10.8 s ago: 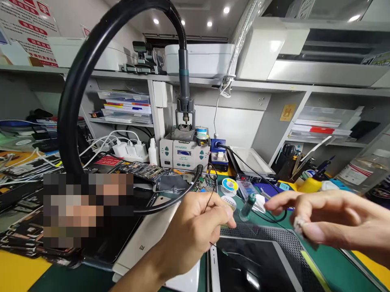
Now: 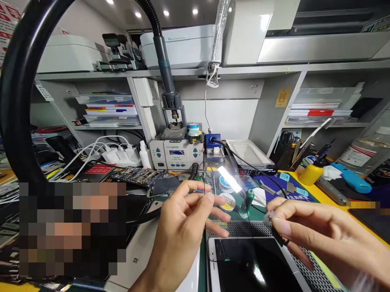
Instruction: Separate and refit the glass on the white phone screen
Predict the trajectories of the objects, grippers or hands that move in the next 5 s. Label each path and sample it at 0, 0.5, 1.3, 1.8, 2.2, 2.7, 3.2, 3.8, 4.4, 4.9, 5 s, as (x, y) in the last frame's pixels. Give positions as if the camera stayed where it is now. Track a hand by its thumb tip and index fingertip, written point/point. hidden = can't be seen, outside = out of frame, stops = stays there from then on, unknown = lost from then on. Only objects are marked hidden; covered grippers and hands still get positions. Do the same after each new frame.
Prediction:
clear glass panel with thin black border: (226, 204) (236, 203) (230, 196) (227, 200) stops
small dark scraper blade: (271, 220) (251, 227) (236, 240) (231, 241) stops
left hand: (214, 188)/(210, 190) (237, 207)/(237, 212) (234, 211)/(239, 226) (232, 210)/(237, 230) (232, 210)/(236, 233) (231, 209)/(232, 236) (231, 210)/(231, 238) (232, 210)/(233, 237) stops
right hand: (273, 222)/(276, 237) (255, 228)/(258, 241) (249, 238)/(249, 252) (245, 237)/(245, 253) (245, 235)/(245, 253) (245, 236)/(244, 253) (242, 238)/(242, 253) (243, 237)/(244, 256) (243, 235)/(239, 252) (244, 237)/(242, 253) (243, 236)/(243, 253)

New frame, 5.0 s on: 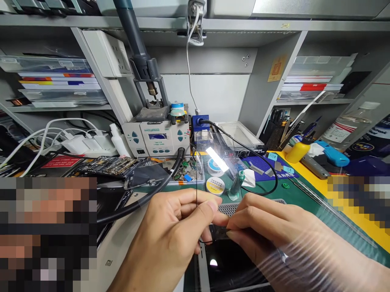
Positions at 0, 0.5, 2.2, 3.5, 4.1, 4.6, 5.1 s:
clear glass panel with thin black border: (217, 187) (217, 187) (217, 185) (214, 181) (215, 181) (221, 188) (224, 191)
small dark scraper blade: (219, 233) (219, 233) (219, 232) hidden hidden (234, 236) (226, 241)
left hand: (221, 198)/(224, 226) (221, 199)/(223, 227) (222, 194)/(225, 210) (216, 191)/(224, 203) (216, 191)/(221, 200) (224, 200)/(230, 211) (225, 206)/(230, 226)
right hand: (234, 225)/(233, 243) (231, 227)/(225, 241) (243, 228)/(233, 243) unknown

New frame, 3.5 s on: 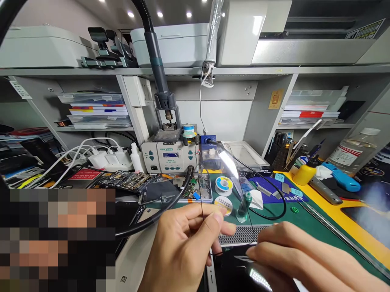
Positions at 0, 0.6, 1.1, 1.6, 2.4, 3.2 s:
clear glass panel with thin black border: (224, 201) (226, 202) (231, 209) stops
small dark scraper blade: hidden hidden (244, 256) (237, 261) (234, 259) (232, 259)
left hand: (227, 211)/(233, 223) (227, 211)/(231, 220) (233, 220)/(239, 231) (234, 226)/(240, 246) stops

